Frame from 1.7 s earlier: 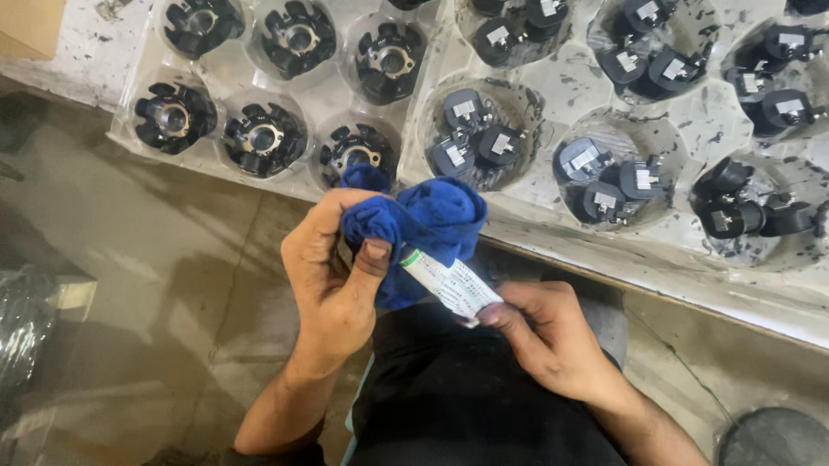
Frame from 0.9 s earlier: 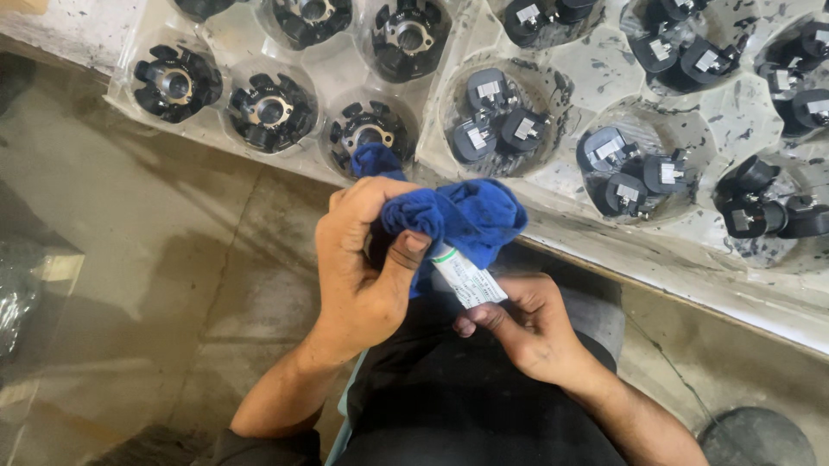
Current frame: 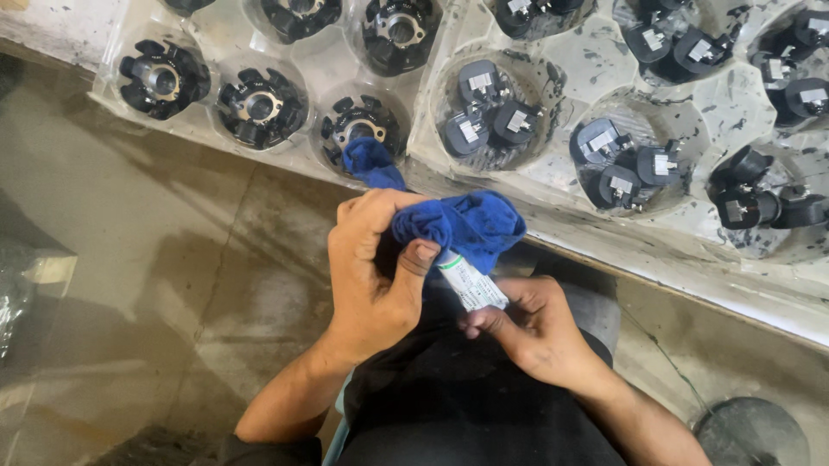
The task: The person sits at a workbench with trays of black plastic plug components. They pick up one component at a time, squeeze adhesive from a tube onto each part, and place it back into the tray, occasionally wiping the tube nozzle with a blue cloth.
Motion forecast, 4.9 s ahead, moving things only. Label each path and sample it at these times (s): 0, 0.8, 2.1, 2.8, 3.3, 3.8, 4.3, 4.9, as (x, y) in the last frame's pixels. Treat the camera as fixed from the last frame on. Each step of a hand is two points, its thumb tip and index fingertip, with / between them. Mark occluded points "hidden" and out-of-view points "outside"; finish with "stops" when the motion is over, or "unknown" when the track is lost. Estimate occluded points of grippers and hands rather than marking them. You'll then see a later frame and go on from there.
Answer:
blue cloth: (449, 223) (438, 226) (432, 238) (409, 226) (430, 229) (429, 226) (425, 219) (437, 228)
white and blue adhesive tube: (469, 281) (463, 283) (462, 292) (441, 295) (438, 293) (437, 293) (436, 281) (447, 293)
left hand: (441, 236)/(433, 215) (428, 233)/(419, 215) (418, 247)/(413, 230) (372, 204)/(384, 193) (380, 188)/(404, 168) (377, 192)/(392, 163) (387, 209)/(398, 189) (405, 200)/(416, 192)
right hand: (470, 311)/(466, 320) (477, 318)/(464, 317) (490, 300)/(470, 317) (470, 365)/(505, 284) (468, 370)/(460, 369) (469, 353)/(465, 358) (462, 319)/(495, 325) (482, 347)/(469, 344)

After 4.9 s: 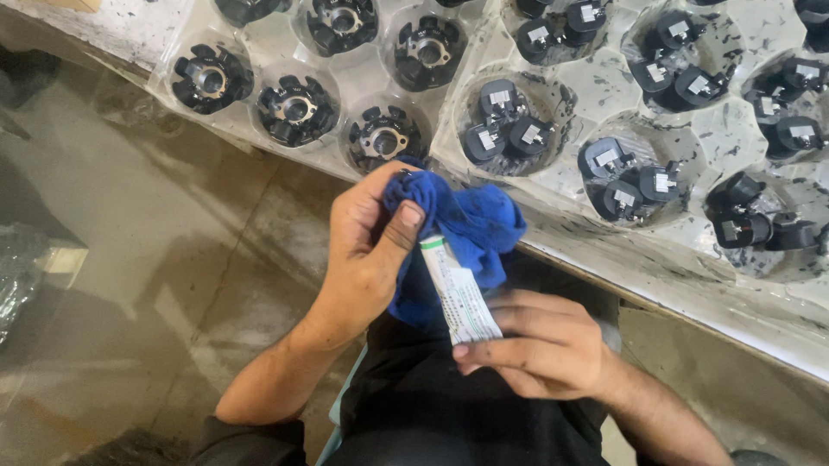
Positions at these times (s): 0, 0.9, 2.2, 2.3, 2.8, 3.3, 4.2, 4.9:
blue cloth: (453, 227) (433, 220) (341, 200) (350, 212) (199, 94) outside stops
white and blue adhesive tube: (457, 293) (469, 279) (423, 258) (427, 249) (440, 257) (494, 309) (729, 425) (725, 407)
left hand: (425, 201)/(435, 195) (404, 227)/(405, 196) (308, 233)/(308, 227) (318, 236)/(312, 221) (130, 71)/(91, 44) outside (800, 196)/outside (685, 231)/(688, 217)
right hand: (486, 350)/(474, 344) (477, 308)/(497, 250) (450, 266)/(457, 255) (445, 258)/(455, 237) (470, 258)/(454, 236) (531, 326)/(512, 293) (739, 452)/(742, 423) (743, 441)/(747, 410)

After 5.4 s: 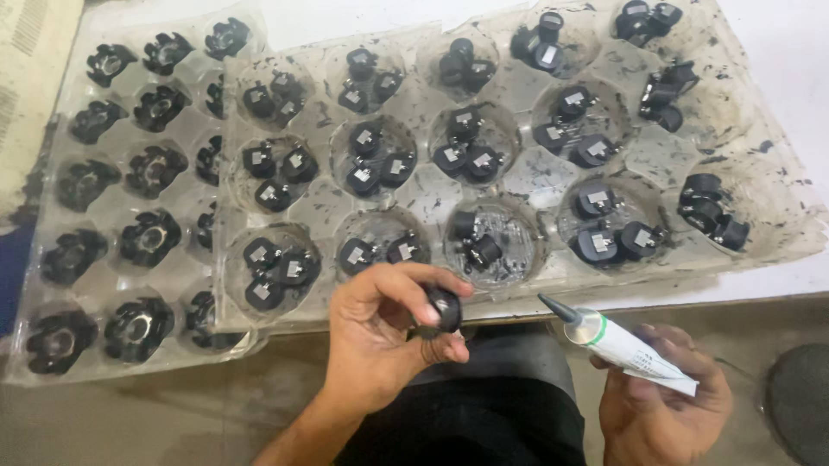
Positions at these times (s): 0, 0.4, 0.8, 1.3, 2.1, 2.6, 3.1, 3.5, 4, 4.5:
white and blue adhesive tube: (624, 349) (617, 369) (609, 372) (613, 376) (627, 395) (635, 391) (621, 377) (619, 382) (768, 392) (769, 385)
black plastic plug: (440, 311) (459, 315) (459, 315) (469, 319) (478, 322) (487, 334) (488, 343) (480, 343) (494, 261) (519, 248)
left hand: (469, 339)/(433, 306) (474, 325)/(455, 287) (472, 331)/(457, 280) (478, 345)/(466, 283) (492, 350)/(477, 286) (497, 364)/(492, 306) (480, 368)/(490, 316) (459, 366)/(486, 318) (495, 296)/(496, 235) (507, 278)/(501, 245)
right hand: (639, 386)/(659, 368) (644, 395)/(688, 380) (623, 410)/(651, 374) (633, 405)/(668, 392) (682, 418)/(672, 393) (679, 407)/(688, 386) (637, 403)/(685, 396) (637, 398)/(681, 401) (760, 383)/(777, 389) (782, 382)/(782, 374)

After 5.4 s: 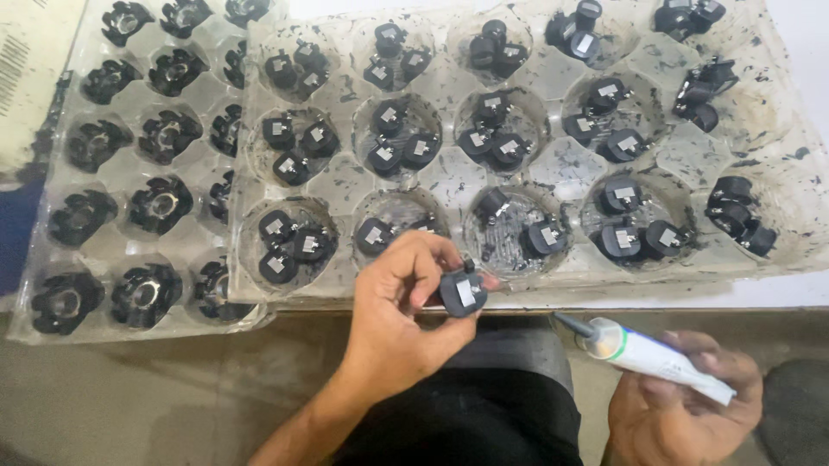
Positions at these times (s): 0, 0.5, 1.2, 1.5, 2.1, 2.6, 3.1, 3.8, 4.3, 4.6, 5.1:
white and blue adhesive tube: (648, 359) (623, 384) (608, 387) (610, 388) (657, 393) (622, 387) (619, 391) (745, 392) (757, 374) (737, 340) (644, 375)
black plastic plug: (462, 293) (464, 309) (467, 310) (466, 308) (484, 327) (483, 333) (471, 335) (510, 249) (508, 260) stops
black plastic plug: (491, 203) (491, 203) (491, 203) (491, 203) (491, 203) (491, 203) (491, 203) (495, 207) (498, 209) (497, 234) (494, 295)
left hand: (480, 309)/(435, 293) (483, 323)/(471, 276) (483, 332)/(476, 275) (486, 335)/(476, 274) (498, 358)/(498, 293) (489, 357)/(496, 306) (463, 352)/(496, 313) (521, 277)/(491, 238) (476, 214)/(516, 198) (491, 209)/(522, 193) (509, 317)/(503, 251)
right hand: (662, 380)/(700, 376) (635, 385)/(660, 370) (622, 420)/(665, 411) (625, 420)/(667, 411) (686, 404)/(664, 375) (633, 410)/(671, 398) (631, 417)/(670, 410) (739, 412)/(794, 405) (768, 395)/(785, 377) (759, 373)/(770, 358) (691, 386)/(724, 353)

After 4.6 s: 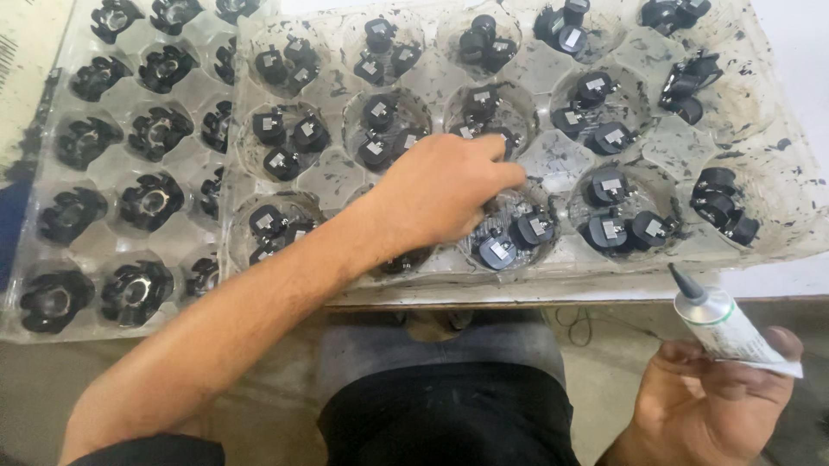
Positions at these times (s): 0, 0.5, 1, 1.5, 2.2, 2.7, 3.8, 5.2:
white and blue adhesive tube: (725, 331) (635, 367) (614, 366) (620, 367) (681, 381) (631, 367) (788, 381) (625, 332)
black plastic plug: (488, 228) (488, 286) (476, 289) (480, 290) (490, 314) (494, 315) (479, 204) (483, 206)
black plastic plug: (470, 48) (470, 48) (470, 48) (470, 48) (470, 48) (470, 48) (470, 48) (434, 240)
left hand: (483, 203)/(513, 188) (499, 310)/(493, 244) (482, 314)/(478, 256) (485, 316)/(481, 256) (496, 348)/(495, 284) (488, 341)/(493, 288) (466, 224)/(482, 186) (453, 271)/(441, 223)
right hand: (746, 363)/(757, 349) (681, 377)/(713, 344) (625, 370)/(682, 383) (662, 403)/(668, 376) (721, 377)/(688, 365) (694, 393)/(680, 367) (798, 405)/(770, 382) (635, 344)/(679, 351)

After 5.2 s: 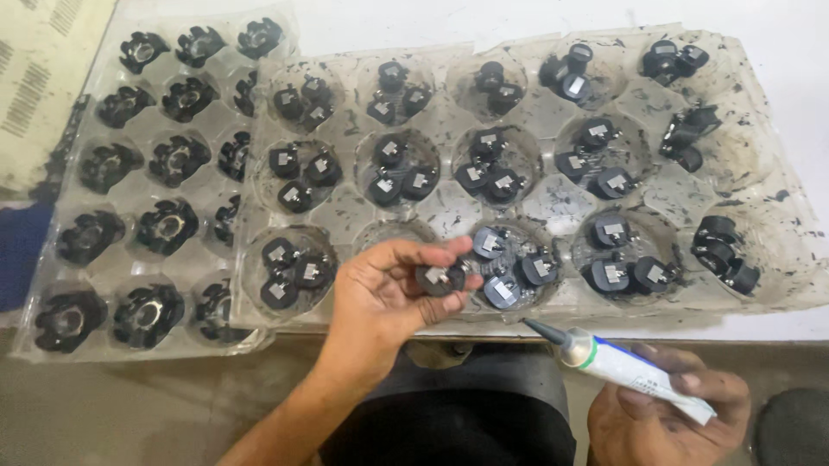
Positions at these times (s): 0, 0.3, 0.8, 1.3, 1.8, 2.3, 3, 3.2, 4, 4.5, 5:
white and blue adhesive tube: (628, 369) (609, 379) (600, 381) (601, 385) (627, 389) (611, 390) (696, 387) (672, 383) (644, 383) (643, 387) (620, 385)
black plastic plug: (440, 277) (456, 312) (460, 312) (463, 312) (477, 324) (481, 337) (476, 178) (469, 74) (465, 94) stops
black plastic plug: (490, 75) (490, 75) (490, 75) (490, 75) (490, 75) (490, 75) (490, 75) (490, 75) (489, 73) (521, 24) (409, 281)
left hand: (458, 305)/(447, 257) (475, 327)/(461, 278) (468, 330)/(461, 281) (476, 336)/(465, 279) (487, 348)/(479, 291) (473, 358)/(486, 311) (479, 210)/(474, 160) (474, 97)/(454, 64) (479, 75)/(484, 50) (523, 39)/(500, 17) (426, 310)/(413, 238)
right hand: (638, 382)/(683, 391) (624, 375)/(679, 373) (603, 396)/(653, 397) (606, 403)/(651, 407) (636, 400)/(690, 406) (618, 394)/(672, 409) (706, 391)/(759, 413) (688, 381)/(733, 416) (654, 391)/(693, 410) (645, 391)/(695, 398) (639, 386)/(678, 393)

